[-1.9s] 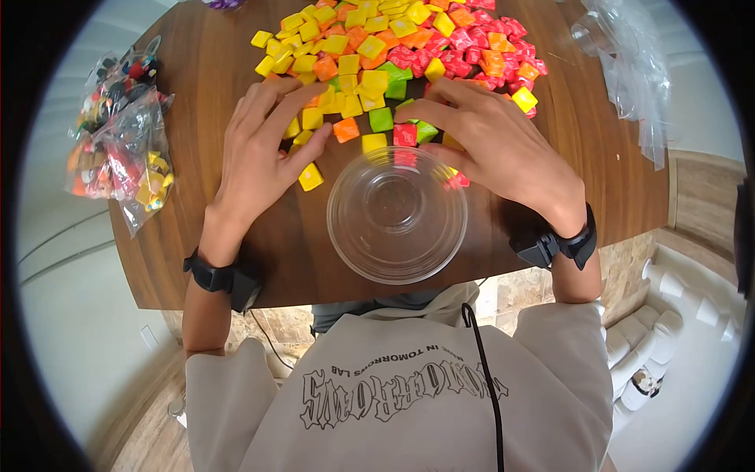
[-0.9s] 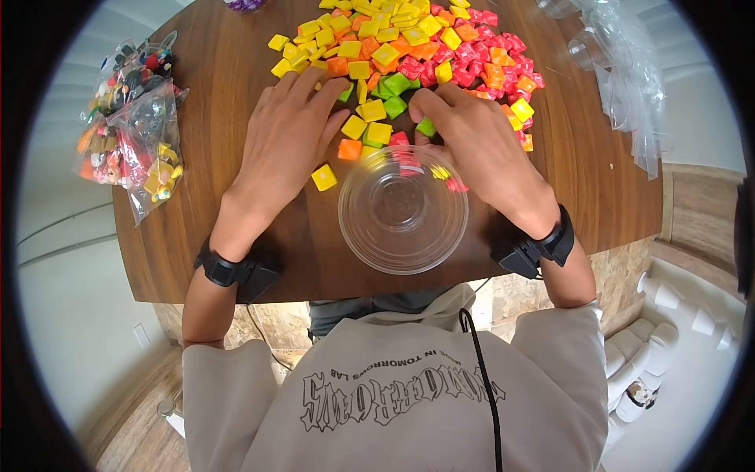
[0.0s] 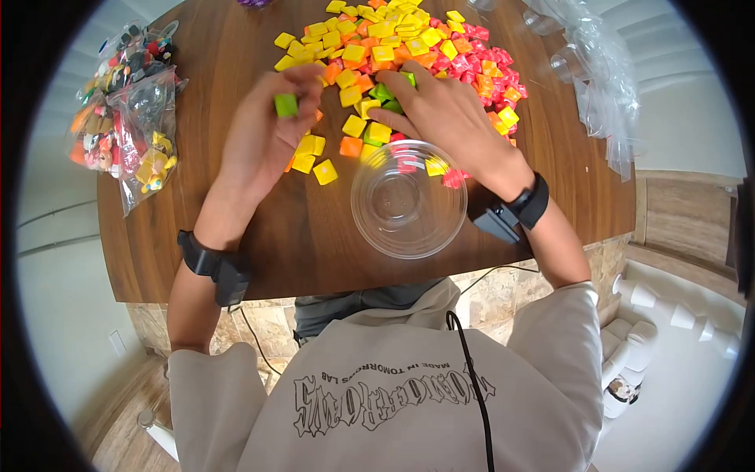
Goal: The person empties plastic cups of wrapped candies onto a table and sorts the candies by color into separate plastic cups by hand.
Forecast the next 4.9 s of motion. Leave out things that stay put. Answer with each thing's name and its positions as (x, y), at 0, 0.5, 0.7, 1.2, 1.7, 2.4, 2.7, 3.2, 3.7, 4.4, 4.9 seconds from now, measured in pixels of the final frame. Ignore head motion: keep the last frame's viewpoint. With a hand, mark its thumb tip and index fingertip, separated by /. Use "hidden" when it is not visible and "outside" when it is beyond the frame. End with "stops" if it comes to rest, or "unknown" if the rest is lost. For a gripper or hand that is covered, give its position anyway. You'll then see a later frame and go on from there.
handful of green candies: (285, 105) (292, 107) (295, 108) (302, 110) (305, 77) (314, 21) (316, 32) (318, 47) (320, 59) (371, 68) (349, 55)
handful of green candies: (407, 80) (409, 114) (421, 106) (458, 85) (450, 95) (495, 70) (444, 86) (425, 91) (492, 70) (447, 105) (449, 104)
left hand: (288, 77)/(310, 60) (366, 157)/(364, 126) (373, 158)/(363, 134) (313, 101)/(316, 92) (386, 115)/(380, 97) outside/(363, 10) (389, 54)/(396, 38) (356, 86)/(352, 74) (355, 88)/(352, 72) (380, 79)/(368, 72) (387, 74)/(384, 64)
right hand: (382, 116)/(397, 84) (400, 121)/(412, 96) (404, 115)/(418, 94) (430, 63)/(423, 84) (436, 91)/(439, 80) (521, 37)/(512, 65) (443, 66)/(429, 53) (437, 104)/(435, 78) (493, 46)/(477, 56) (449, 115)/(455, 90) (453, 111)/(453, 89)

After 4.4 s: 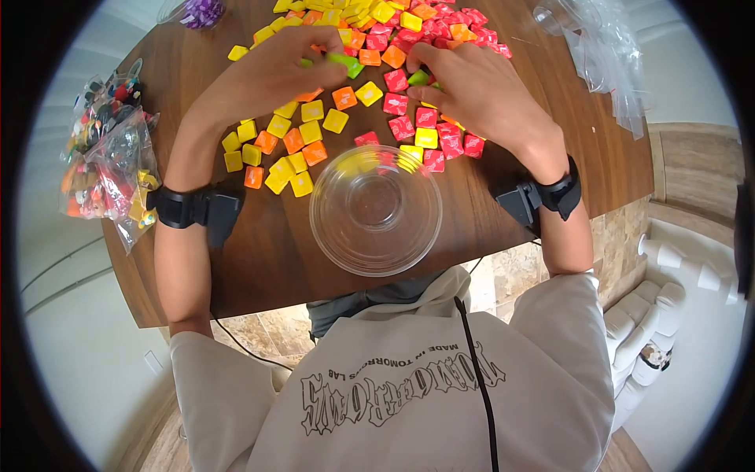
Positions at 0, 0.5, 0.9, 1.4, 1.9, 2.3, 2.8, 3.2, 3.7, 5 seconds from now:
handful of green candies: (330, 59) (304, 51) (328, 62) (321, 227) (350, 212) (368, 202) stops
handful of green candies: (425, 80) (426, 79) (413, 170) (370, 205) stops
few green candies: hidden hidden hidden hidden hidden (399, 37) (395, 52) (395, 64) hidden (405, 46)
left hand: (332, 71)/(320, 66) (340, 63)/(338, 52) (339, 85)/(336, 70) (296, 254)/(296, 227) (360, 234)/(366, 218) (324, 51)/(330, 39) (284, 97)/(293, 86) (286, 61)/(298, 43) (312, 52)/(312, 27) (298, 57)/(308, 30)
right hand: (419, 93)/(422, 64) (422, 87)/(419, 63) (357, 208)/(352, 191) (361, 171)/(337, 177) (478, 3)/(461, 17) (403, 67)/(417, 61) (408, 61)/(402, 45) (401, 67)/(402, 49) (356, 47)/(359, 44) (397, 59)/(405, 41)

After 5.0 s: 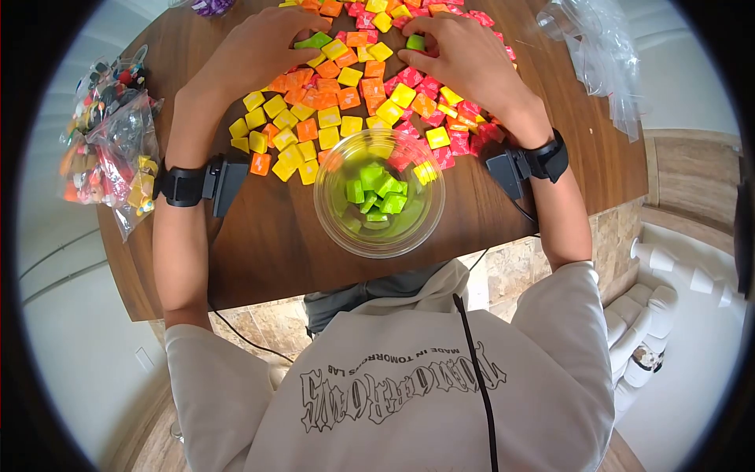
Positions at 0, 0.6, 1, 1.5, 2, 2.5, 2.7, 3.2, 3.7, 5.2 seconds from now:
clear plastic cup: (380, 194) (380, 194) (380, 194) (380, 194) (386, 183) (410, 156) (361, 25) outside stops
clear cup of purple candies: (209, 5) (209, 5) (209, 5) (209, 5) (209, 5) (209, 5) (209, 5) outside hidden (194, 6)
few green candies: (313, 42) (317, 40) (331, 81) (371, 200) hidden hidden hidden hidden hidden hidden
few green candies: (416, 44) outside outside (327, 2) (411, 161) hidden hidden hidden hidden hidden
left hand: (311, 48)/(322, 23) (324, 41)/(329, 19) outside (363, 209)/(388, 164) (373, 287)/(371, 291) (380, 254)/(381, 252) (304, 75)/(312, 47) outside outside (285, 188)/(322, 157)
right hand: (408, 55)/(416, 38) outside (333, 1)/outside (343, 0)/(357, 3) (419, 159)/(399, 141) outside (536, 16)/(525, 14) (517, 19)/(514, 19) (511, 22)/(509, 21) (427, 110)/(418, 83)

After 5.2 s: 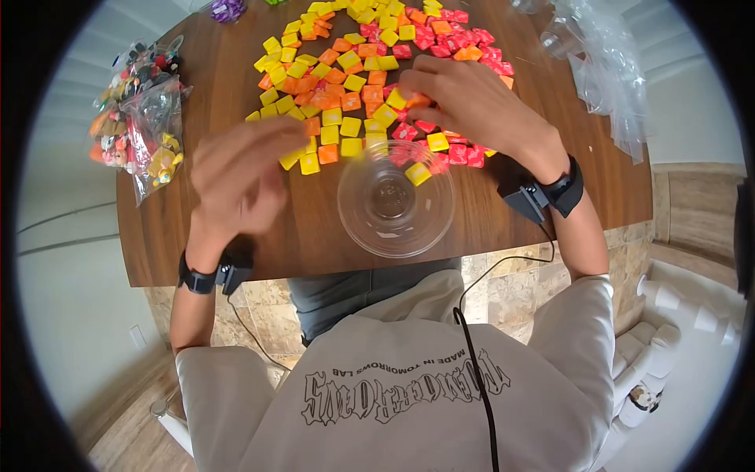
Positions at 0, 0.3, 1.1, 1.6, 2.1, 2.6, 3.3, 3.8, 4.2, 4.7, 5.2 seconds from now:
handful of orange candies: hidden hidden (226, 127) (266, 152) (220, 120) (202, 119) (242, 131) (245, 138) (234, 107) (276, 128) (270, 113)
handful of orange candies: (418, 100) (442, 74) (450, 116) (534, 50) (505, 65) (560, 80) (549, 157) (543, 161) (544, 175) (545, 191) (551, 165)
left hand: (279, 165)/(310, 140) (328, 164)/(319, 139) (208, 89)/(237, 91) (263, 164)/(269, 141) (194, 96)/(226, 98) (187, 85)/(192, 89) (275, 131)/(272, 111) (275, 142)/(277, 115) (230, 99)/(258, 97) (302, 128)/(303, 122) (294, 94)/(296, 95)
right hand: (418, 114)/(412, 90) (446, 83)/(436, 66) (450, 124)/(468, 117) (521, 36)/(515, 60) (526, 27)/(505, 32) (584, 51)/(580, 53) (525, 150)/(533, 146) (509, 159)/(517, 138) (517, 169)/(527, 142) (521, 179)/(540, 174) (522, 154)/(537, 156)

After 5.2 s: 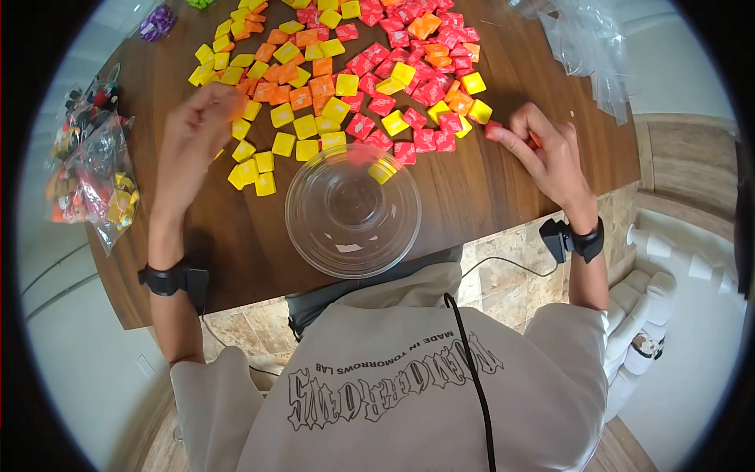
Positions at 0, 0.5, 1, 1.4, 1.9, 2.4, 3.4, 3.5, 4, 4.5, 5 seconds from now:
handful of orange candies: (212, 133) (204, 117) (218, 114) (152, 124) (189, 128) (189, 143) (194, 215) (294, 216) (326, 206) (350, 198) (350, 198)
handful of orange candies: (533, 140) (527, 101) (516, 54) (501, 12) (478, 54) (478, 42) (353, 198) stops
few orange candies: hidden hidden hidden hidden hidden hidden hidden hidden (475, 47) outside (348, 60)
left hand: (229, 107)/(233, 106) (236, 99)/(231, 76) (240, 106)/(234, 84) (140, 101)/(149, 108) (210, 104)/(210, 90) (228, 105)/(221, 83) (247, 241)/(224, 143) (331, 240)/(301, 182) (343, 226)/(364, 201) (293, 103)/(308, 73) (229, 45)/(240, 45)
right hand: (498, 131)/(516, 131) (462, 107)/(461, 80) (444, 84)/(465, 82) outside (430, 54)/(437, 35) (432, 41)/(438, 41) (321, 151)/(310, 158) outside/(435, 18) (482, 48)/(483, 43) (492, 7)/(479, 7) (340, 77)/(359, 60)

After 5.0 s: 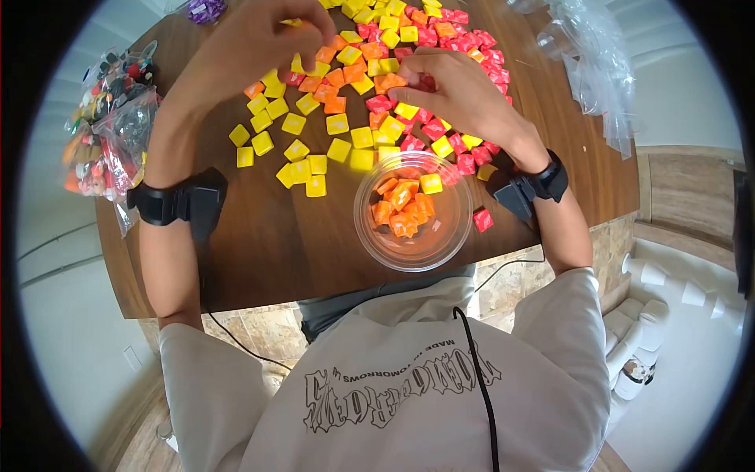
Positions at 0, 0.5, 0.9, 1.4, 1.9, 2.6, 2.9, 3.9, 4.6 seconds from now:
few orange candies: hidden (315, 85) (321, 92) (296, 66) (326, 124) (210, 91) (212, 94) (217, 101) (223, 91)
few orange candies: (407, 81) (447, 65) (474, 55) (505, 53) (468, 60) (437, 96) (418, 118) hidden (468, 60)
left hand: (306, 44)/(315, 46) (319, 100)/(322, 82) (342, 103)/(328, 86) (287, 40)/(301, 71) (340, 133)/(325, 120) (186, 64)/(196, 84) (260, 80)/(257, 80) (253, 90)/(241, 79) (241, 72)/(253, 61)
right hand: (399, 96)/(416, 83) (495, 18)/(505, 44) (462, 63)/(493, 62) (495, 19)/(495, 46) (452, 52)/(465, 67) (401, 101)/(403, 93) (387, 129)/(386, 117) (413, 58)/(413, 76) (483, 35)/(467, 43)

